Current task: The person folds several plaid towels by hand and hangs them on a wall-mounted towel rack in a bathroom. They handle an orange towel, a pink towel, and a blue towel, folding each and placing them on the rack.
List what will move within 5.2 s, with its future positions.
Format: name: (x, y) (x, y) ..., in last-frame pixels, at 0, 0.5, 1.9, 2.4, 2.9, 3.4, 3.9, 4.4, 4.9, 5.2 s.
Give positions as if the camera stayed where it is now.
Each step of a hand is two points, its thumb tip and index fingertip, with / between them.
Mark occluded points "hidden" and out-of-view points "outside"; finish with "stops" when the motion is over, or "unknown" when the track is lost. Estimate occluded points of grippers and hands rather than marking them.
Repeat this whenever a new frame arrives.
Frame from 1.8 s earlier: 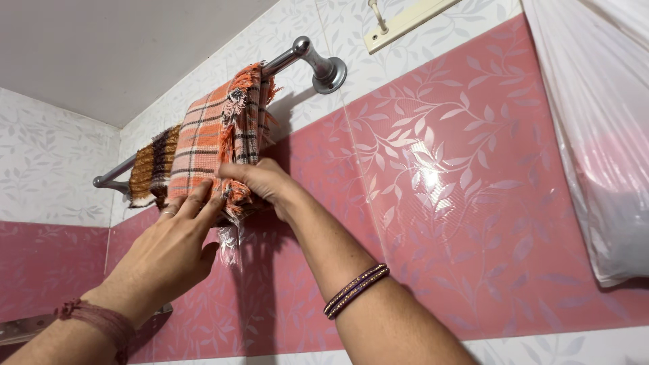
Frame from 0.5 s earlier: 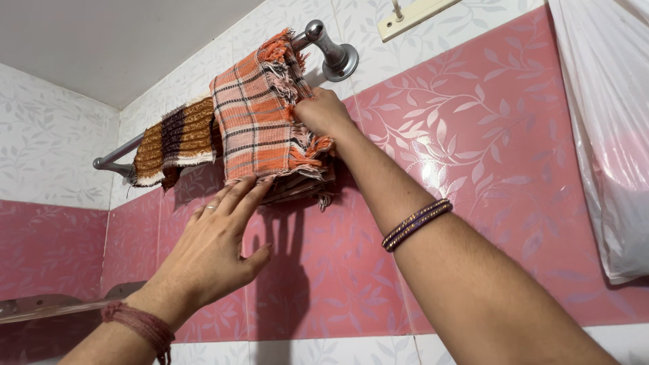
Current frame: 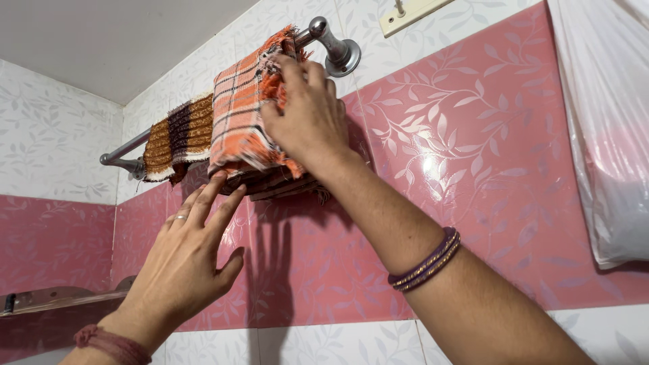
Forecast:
orange plaid towel: (256, 117) (287, 135) (287, 135) hidden hidden hidden hidden hidden hidden hidden
left hand: (238, 253)/(242, 180) (180, 307)/(183, 266) unknown
right hand: (266, 106)/(288, 54) (167, 168)/(206, 134) unknown

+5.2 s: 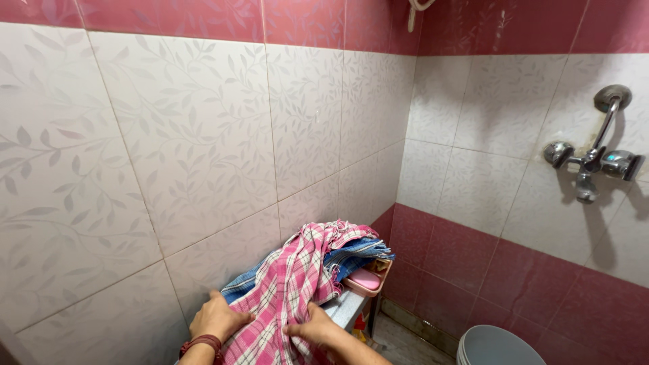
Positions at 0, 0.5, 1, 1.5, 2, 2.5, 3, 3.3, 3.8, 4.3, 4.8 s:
pink plaid towel: (286, 296) (280, 301) (273, 307) (276, 328) (282, 290) (290, 220) (342, 186) (429, 196) (537, 238) outside outside
left hand: (255, 316)/(217, 300) (250, 280)/(229, 286) (230, 288)/(218, 285) (222, 292)/(213, 279) (226, 323)/(215, 302) (238, 308)/(226, 278) (329, 236)/(329, 231) (363, 240)/(377, 253) (415, 212)/(424, 223) (439, 214)/(452, 233) (488, 238)/(504, 231)
right hand: (283, 329)/(306, 305) (271, 335)/(305, 296) (275, 311)/(274, 310) (270, 252)/(286, 250) (275, 187)/(267, 178) (296, 51)/(290, 44) (349, 0)/outside outside (622, 13)/(605, 33) (555, 246)/(552, 223) (572, 313)/(578, 307)

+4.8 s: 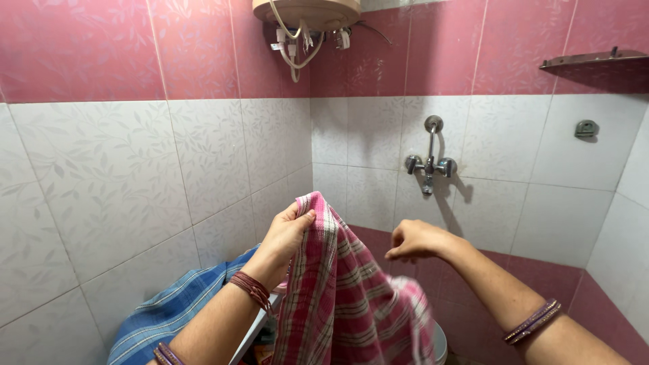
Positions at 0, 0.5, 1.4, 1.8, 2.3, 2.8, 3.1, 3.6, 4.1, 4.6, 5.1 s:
pink plaid towel: (340, 294) (318, 342) (340, 330) (334, 321) (322, 309) (322, 308) (354, 332) (349, 328) (359, 330) (376, 335) (396, 314)
left hand: (313, 212)/(325, 208) (349, 269)/(358, 267) (315, 239)/(311, 232) (313, 226)/(308, 224) (284, 208)/(280, 207) (215, 156)/(222, 163) (320, 246)/(321, 224) (333, 252)/(333, 251) (325, 271)/(320, 269) (363, 260)/(347, 261) (334, 256)/(338, 247)
right hand: (389, 258)/(398, 255) (353, 287)/(326, 255) (344, 257)/(350, 258) (364, 248)/(365, 251) (385, 255)/(377, 251) (445, 270)/(432, 262) (382, 257)/(374, 253) (415, 279)/(399, 274) (412, 280)/(413, 278) (384, 290)/(373, 271) (402, 215)/(391, 220)

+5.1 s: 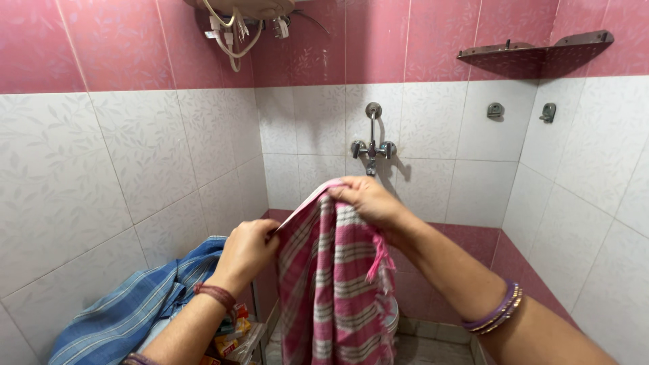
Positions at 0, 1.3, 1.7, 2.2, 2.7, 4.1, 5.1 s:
pink plaid towel: (333, 279) (329, 272) (340, 266) (350, 282) (333, 302) (305, 290) (299, 281)
left hand: (276, 236)/(279, 227) (260, 246)/(269, 237) (221, 249)/(224, 244) (260, 237)/(262, 247) (317, 245)/(329, 247) (298, 216)/(316, 193) (268, 186)/(283, 167)
right hand: (332, 191)/(322, 196) (372, 173)/(362, 177) (424, 152)/(411, 155) (415, 192)/(405, 195) (357, 263)/(346, 266) (307, 279)/(309, 257) (344, 301)/(349, 285)

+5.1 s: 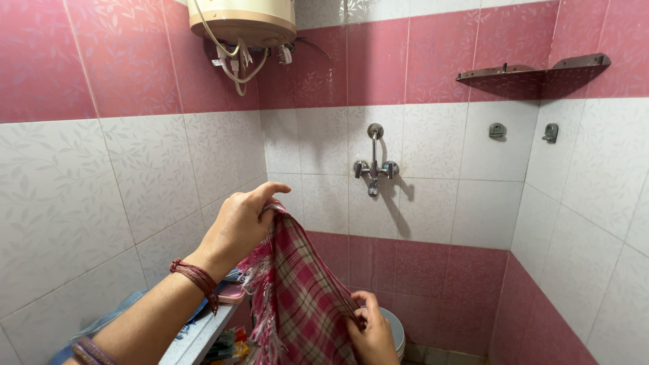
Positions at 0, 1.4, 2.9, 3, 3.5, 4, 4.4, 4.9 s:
pink plaid towel: (302, 299) (254, 293) (284, 317) (288, 320) (294, 297) (296, 295) (312, 294) (317, 295)
left hand: (272, 206)/(286, 187) (227, 208)/(248, 187) (244, 238)/(247, 247) (294, 276)/(292, 259) (278, 238)/(282, 234) (254, 229)/(256, 224) (251, 245)/(253, 243) (247, 251)/(249, 249)
right hand: (348, 320)/(354, 304) (292, 334)/(301, 296) (325, 263)/(329, 271) (310, 266)/(313, 274) (313, 284)/(315, 274) (376, 306)/(374, 306) (397, 241)/(395, 246) (388, 243)/(403, 232)

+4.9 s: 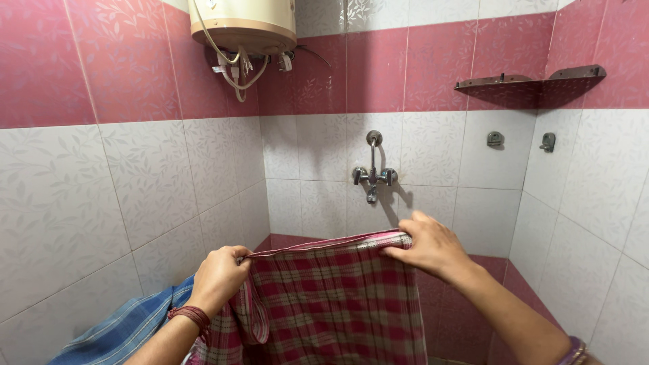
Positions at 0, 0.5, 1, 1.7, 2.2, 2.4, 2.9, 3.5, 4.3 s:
pink plaid towel: (319, 306) (328, 314) (319, 311) (322, 314) (310, 323) (317, 332) (304, 301) (310, 321) (343, 316)
left hand: (248, 259)/(250, 256) (267, 257)/(268, 258) (312, 245)/(312, 248) (319, 254)/(318, 253) (315, 278)/(322, 272) (337, 283)/(336, 275) (319, 208)/(303, 191) (258, 304)/(252, 294) (285, 311)/(305, 293)
right hand: (392, 254)/(408, 243) (385, 260)/(378, 255) (319, 285)/(317, 278) (324, 283)/(331, 281) (339, 276)/(342, 260) (343, 300)/(334, 290) (388, 315)/(379, 285) (388, 275)/(371, 268) (393, 274)/(390, 274)

